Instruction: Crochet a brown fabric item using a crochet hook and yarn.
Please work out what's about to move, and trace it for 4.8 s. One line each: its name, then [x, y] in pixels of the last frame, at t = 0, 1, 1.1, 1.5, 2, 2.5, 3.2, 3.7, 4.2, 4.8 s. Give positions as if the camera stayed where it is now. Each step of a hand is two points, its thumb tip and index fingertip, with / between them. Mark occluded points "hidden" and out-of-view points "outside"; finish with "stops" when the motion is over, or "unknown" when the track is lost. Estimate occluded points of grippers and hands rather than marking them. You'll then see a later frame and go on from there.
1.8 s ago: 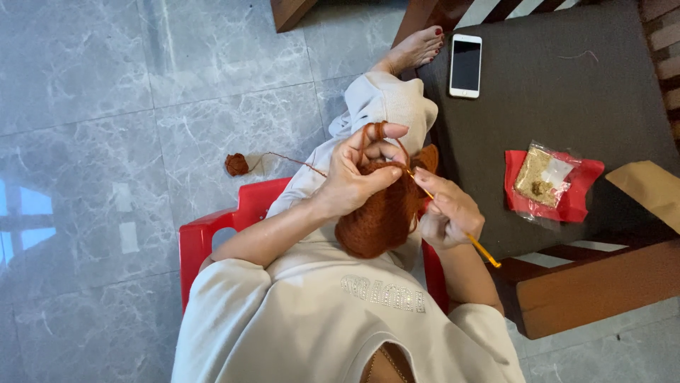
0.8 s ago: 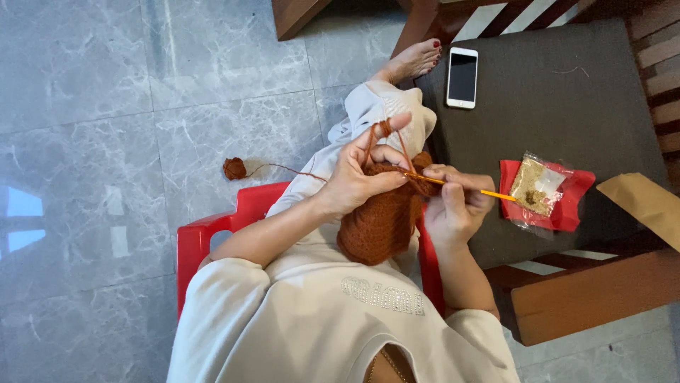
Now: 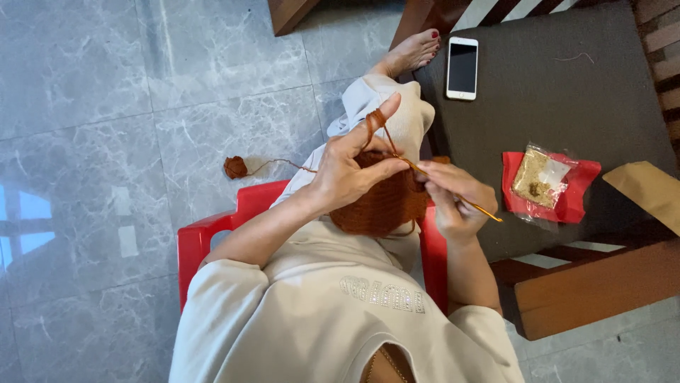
gold crochet hook: [446, 187] [465, 180] [471, 182] [467, 192] [438, 188] [446, 171] [435, 187] [439, 188] [421, 184] [423, 170]
brown crocheted fabric piece: [380, 199] [379, 206] [378, 207] [378, 206] [376, 209] [377, 202] [375, 215] [375, 217] [375, 200] [378, 198]
left hand: [406, 164]/[396, 101] [405, 195]/[405, 120] [404, 194]/[407, 127] [399, 192]/[413, 144] [401, 188]/[399, 113] [384, 134]/[389, 96] [410, 176]/[369, 95] [416, 199]/[382, 95] [377, 140]/[347, 89] [364, 132]/[342, 87]
right hand: [422, 185]/[429, 177] [457, 178]/[449, 176] [467, 182]/[453, 182] [462, 186]/[455, 191] [421, 188]/[424, 183] [437, 168]/[434, 167] [412, 182]/[420, 179] [428, 189]/[429, 180] [400, 183]/[406, 175] [416, 172]/[414, 164]

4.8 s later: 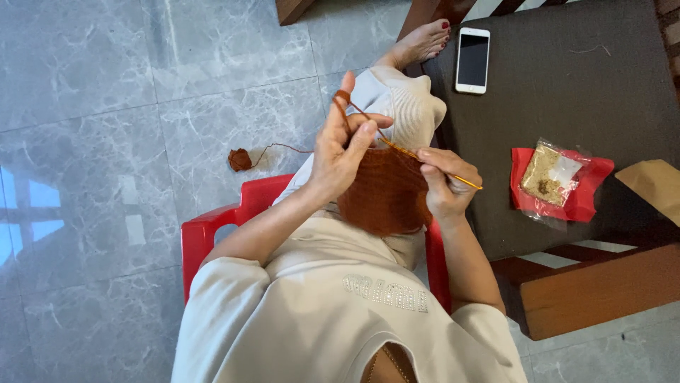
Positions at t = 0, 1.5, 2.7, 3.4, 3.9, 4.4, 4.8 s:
gold crochet hook: [431, 164] [474, 189] [469, 171] [452, 156] [452, 155] [448, 186] [467, 165]
brown crocheted fabric piece: [385, 191] [382, 203] [379, 209] [386, 200] [389, 196] [390, 203] [381, 192]
left hand: [371, 124]/[349, 77] [409, 177]/[392, 91] [409, 194]/[424, 133] [416, 171]/[414, 102] [406, 178]/[412, 124] [418, 188]/[424, 122] [407, 179]/[417, 120]
right hand: [424, 165]/[422, 157] [477, 188]/[458, 180] [485, 172]/[462, 174] [460, 151]/[452, 157] [450, 148]/[451, 158] [439, 191]/[443, 185] [482, 162]/[476, 163]

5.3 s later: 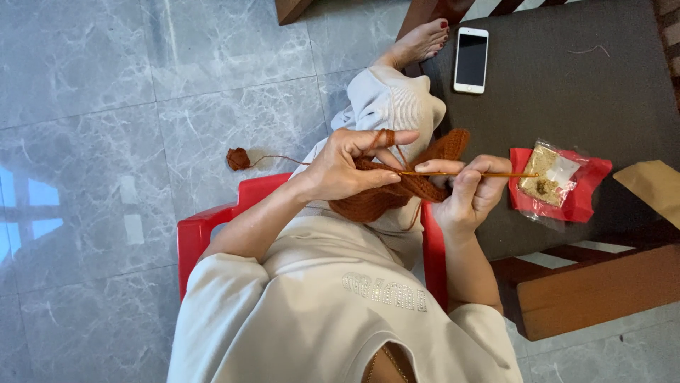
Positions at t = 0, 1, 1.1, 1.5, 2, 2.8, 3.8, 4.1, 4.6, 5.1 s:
gold crochet hook: [467, 174] [425, 192] [436, 196] [464, 203] [440, 171] [432, 182] [482, 197] [476, 177] [442, 188] [442, 187]
brown crocheted fabric piece: [382, 193] [387, 207] [385, 205] [377, 197] [381, 202] [386, 199] [381, 199] [379, 204] [382, 198] [385, 206]
left hand: [403, 181]/[417, 134] [414, 178]/[412, 118] [410, 179]/[413, 119] [402, 174]/[416, 126] [418, 171]/[426, 124] [425, 165]/[414, 101] [413, 172]/[426, 129] [407, 189]/[424, 151] [418, 172]/[422, 120] [424, 174]/[422, 124]
right hand: [478, 169]/[473, 173] [415, 197]/[422, 194] [425, 203]/[431, 196] [466, 204]/[467, 190] [431, 172]/[435, 167] [419, 184]/[426, 181] [487, 193]/[483, 194] [494, 172]/[480, 175] [420, 181]/[440, 186] [422, 180]/[434, 187]

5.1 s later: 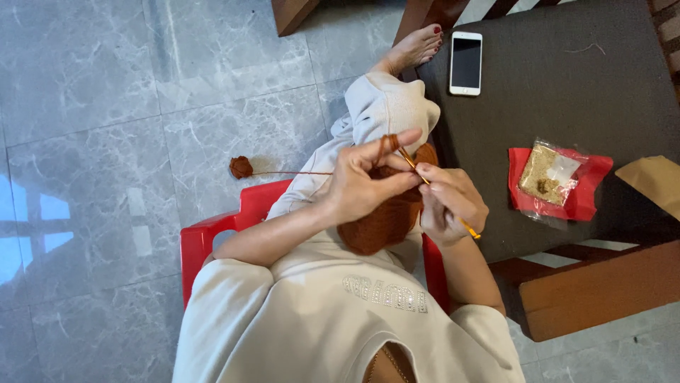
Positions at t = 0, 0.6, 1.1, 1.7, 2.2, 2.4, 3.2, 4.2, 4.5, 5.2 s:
gold crochet hook: [438, 193] [461, 199] [484, 210] [478, 190] [465, 180] [474, 182] [481, 186] [476, 206] [434, 223] [460, 216]
brown crocheted fabric piece: [382, 213] [384, 209] [379, 210] [372, 213] [381, 207] [394, 216] [393, 209] [384, 202] [392, 199] [380, 202]
left hand: [420, 179]/[416, 131] [420, 180]/[420, 123] [416, 180]/[430, 142] [402, 204]/[434, 176] [421, 191]/[430, 153] [378, 202]/[375, 201] [419, 194]/[427, 142] [409, 184]/[420, 152] [409, 173]/[416, 143] [408, 174]/[414, 133]
right hand: [418, 186]/[431, 192] [461, 207]/[460, 194] [486, 214]/[480, 207] [481, 197]/[470, 195] [463, 179]/[461, 178] [479, 178]/[476, 182] [490, 193]/[472, 183] [468, 202]/[463, 196] [419, 218]/[430, 216] [452, 223]/[444, 202]

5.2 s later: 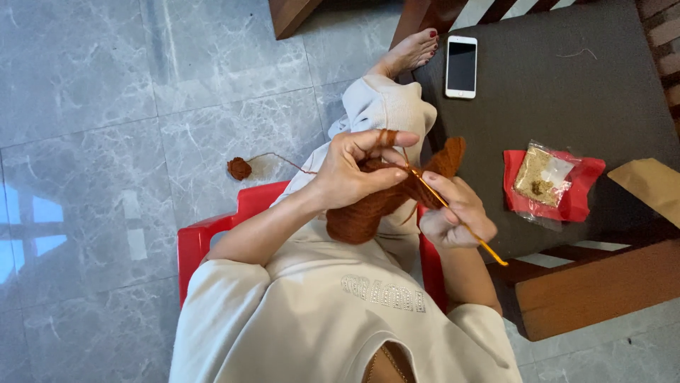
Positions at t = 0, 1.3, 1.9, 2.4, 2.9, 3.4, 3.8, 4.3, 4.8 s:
gold crochet hook: [457, 216] [476, 194] [458, 200] [472, 198] [486, 213] [487, 191] [474, 201] [474, 188] [440, 188]
brown crocheted fabric piece: [378, 202] [376, 216] [382, 214] [383, 212] [379, 208] [377, 212] [383, 219] stops
left hand: [406, 175]/[412, 134] [414, 202]/[414, 186] [429, 188]/[427, 132] [425, 188]/[426, 130] [416, 182]/[422, 135] [410, 192]/[427, 157] [416, 193]/[427, 151] [421, 208]/[429, 126] [431, 186]/[426, 127]
right hand: [449, 223]/[442, 203] [461, 189]/[462, 188] [451, 203]/[458, 194] [477, 206]/[470, 196] [492, 214]/[485, 212] [497, 190]/[488, 193] [464, 193]/[464, 194] [470, 189]/[475, 190] [425, 191]/[433, 191]

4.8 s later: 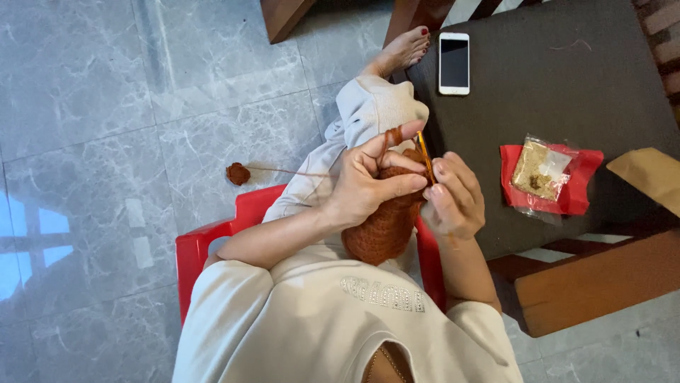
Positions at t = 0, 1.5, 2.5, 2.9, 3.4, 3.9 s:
gold crochet hook: [435, 186] [486, 198] [495, 199] [490, 184] [493, 200] [430, 190]
left hand: [425, 184]/[418, 126] [404, 209]/[430, 170] [410, 198]/[429, 159] [415, 200]/[427, 154] [404, 202]/[425, 166] [412, 188]/[413, 144]
right hand: [420, 190]/[428, 189] [480, 203]/[473, 202] [492, 199]/[490, 200] [496, 185]/[490, 186] [494, 204]/[488, 200] [421, 191]/[444, 193]

